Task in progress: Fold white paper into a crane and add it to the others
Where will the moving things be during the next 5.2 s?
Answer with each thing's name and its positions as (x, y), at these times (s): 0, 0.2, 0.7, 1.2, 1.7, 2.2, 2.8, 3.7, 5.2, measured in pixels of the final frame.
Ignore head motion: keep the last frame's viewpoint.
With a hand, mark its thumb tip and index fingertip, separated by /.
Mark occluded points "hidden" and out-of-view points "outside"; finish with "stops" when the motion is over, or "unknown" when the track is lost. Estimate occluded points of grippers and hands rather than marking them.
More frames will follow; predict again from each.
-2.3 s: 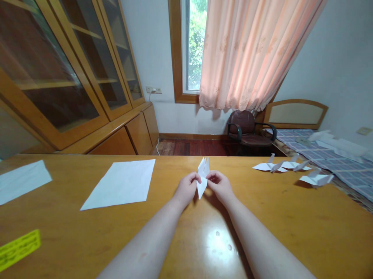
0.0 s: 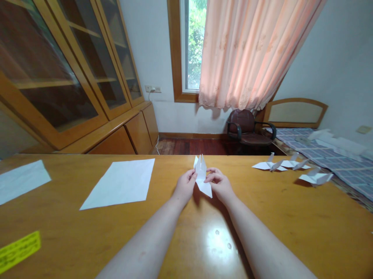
white origami paper crane: (202, 176) (201, 170) (204, 171) (205, 173) (206, 172) (204, 176) (208, 182) (206, 175) (203, 173)
left hand: (198, 174)/(201, 173) (199, 174)/(203, 174) (200, 175)/(205, 178) (203, 177)/(206, 181) (204, 177)/(203, 168) (206, 179)/(204, 180) (202, 184)/(204, 184) (205, 180)/(202, 171) (203, 178)/(199, 164)
right hand: (204, 182)/(205, 183) (205, 181)/(206, 180) (206, 177)/(211, 175) (206, 177)/(210, 175) (207, 175)/(206, 176) (206, 178)/(209, 176) (205, 181)/(208, 177) (205, 179)/(205, 178) (205, 177)/(206, 168)

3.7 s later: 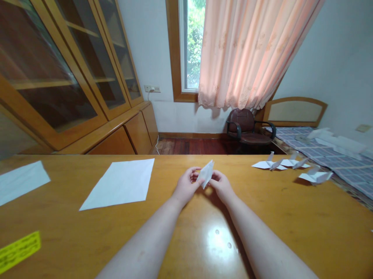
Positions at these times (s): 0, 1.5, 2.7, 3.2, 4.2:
left hand: (204, 179)/(201, 170) (202, 177)/(199, 164) (198, 179)/(201, 180) (205, 179)/(199, 171) (203, 179)/(201, 171)
right hand: (204, 179)/(205, 177) (205, 177)/(206, 167) (206, 177)/(204, 176) (204, 178)/(210, 172) (205, 177)/(205, 173)

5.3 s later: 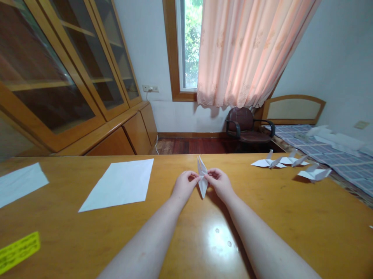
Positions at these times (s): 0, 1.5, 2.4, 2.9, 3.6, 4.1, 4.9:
white origami paper crane: (202, 177) (202, 174) (201, 174) (200, 173) (201, 174) (200, 173) (206, 168)
left hand: (200, 178)/(198, 178) (201, 176)/(201, 170) (203, 176)/(198, 175) (200, 173)/(197, 170) (199, 174)/(193, 175) (197, 174)/(193, 175) (202, 176)/(204, 168)
right hand: (204, 176)/(206, 174) (206, 176)/(203, 173) (207, 174)/(208, 164) (203, 176)/(203, 180) (204, 175)/(206, 183) (204, 175)/(205, 178) (203, 178)/(199, 176)

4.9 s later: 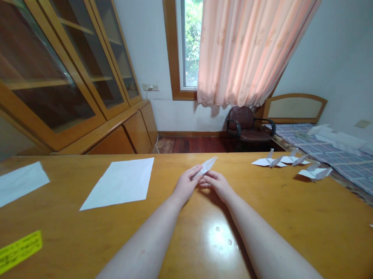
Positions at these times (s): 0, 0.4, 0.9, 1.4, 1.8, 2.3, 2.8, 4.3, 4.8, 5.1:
white origami paper crane: (206, 167) (203, 175) (205, 174) (204, 174) (204, 174) (204, 174) (207, 176) (205, 174) (203, 178) (203, 179)
left hand: (202, 175)/(204, 167) (202, 176)/(197, 165) (202, 177)/(199, 176) (201, 175)/(198, 178) (200, 174)/(197, 177) (201, 174)/(198, 169) (204, 177)/(203, 178) (202, 175)/(200, 177) (202, 177)/(200, 181) (201, 175)/(200, 181)
right hand: (204, 177)/(200, 175) (206, 173)/(207, 179) (209, 170)/(208, 176) (206, 172)/(207, 178) (205, 173)/(206, 176) (206, 174)/(207, 176) (205, 176)/(205, 176) (202, 180)/(202, 178) (201, 181)/(199, 183) (203, 177)/(203, 185)

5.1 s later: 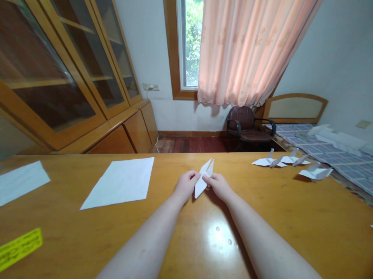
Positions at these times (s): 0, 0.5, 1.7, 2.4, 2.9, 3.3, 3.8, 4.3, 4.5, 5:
white origami paper crane: (203, 179) (204, 186) (206, 191) (206, 191) (205, 194) (207, 193) (207, 193) (206, 191) (202, 188) (197, 185)
left hand: (201, 175)/(200, 180) (199, 171)/(202, 172) (199, 177)/(198, 173) (198, 175)/(197, 170) (200, 177)/(199, 175) (201, 175)/(199, 173) (201, 174)/(198, 172) (197, 171)/(194, 167) (194, 169)/(191, 165) (190, 167)/(186, 163)
right hand: (203, 177)/(203, 184) (203, 182)/(199, 186) (203, 187)/(203, 191) (203, 187)/(204, 192) (200, 184)/(202, 190) (201, 181)/(203, 187) (200, 182)/(203, 188) (203, 179)/(202, 186) (204, 178)/(204, 183) (201, 188)/(198, 179)

